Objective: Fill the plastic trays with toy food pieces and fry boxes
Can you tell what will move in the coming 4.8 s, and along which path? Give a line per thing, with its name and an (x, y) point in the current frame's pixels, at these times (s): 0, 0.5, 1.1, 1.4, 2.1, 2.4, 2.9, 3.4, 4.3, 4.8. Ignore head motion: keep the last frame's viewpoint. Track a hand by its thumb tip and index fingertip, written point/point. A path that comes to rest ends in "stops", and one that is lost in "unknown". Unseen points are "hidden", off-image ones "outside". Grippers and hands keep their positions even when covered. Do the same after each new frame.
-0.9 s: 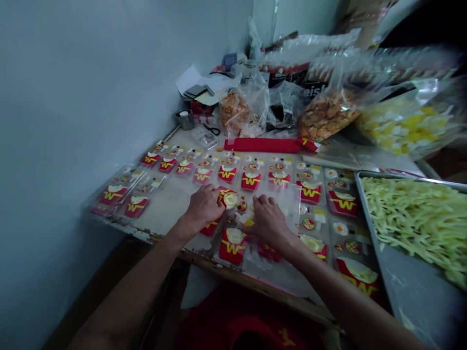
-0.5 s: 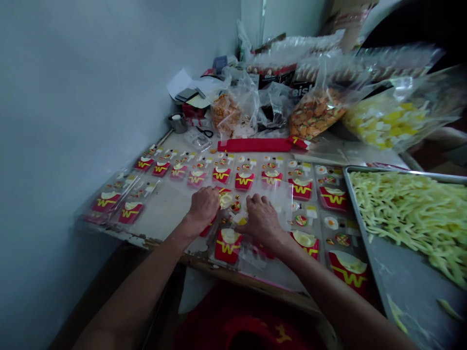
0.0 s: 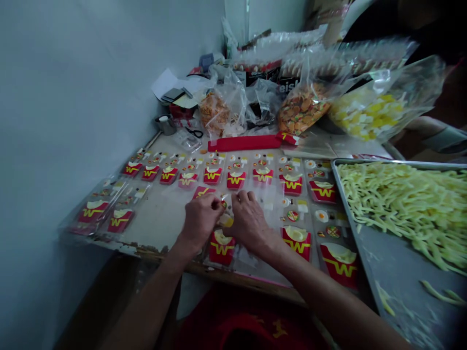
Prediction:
clear tray with red fry box and toy food: (212, 198) (212, 198) (193, 216) (194, 215) (206, 208) (206, 207) (208, 208) (208, 206) (190, 215) (191, 216)
clear plastic packaging sleeve: (228, 205) (219, 202) (203, 211) (202, 210) (201, 211) (207, 204) (209, 205) (209, 203) (191, 212) (193, 213)
left hand: (216, 204)/(217, 205) (220, 210)/(223, 210) (182, 234)/(181, 196) (178, 235)/(178, 199) (167, 246)/(170, 212) (198, 229)/(187, 199) (198, 231)/(187, 201) (202, 222)/(192, 197) (216, 221)/(210, 187) (202, 230)/(193, 196)
right hand: (226, 228)/(232, 199) (219, 206)/(222, 216) (208, 206)/(212, 211) (210, 203)/(212, 207) (223, 188)/(231, 193) (220, 188)/(219, 187) (218, 186)/(216, 180) (218, 195)/(222, 193) (203, 208)/(213, 205) (207, 211)/(210, 206)

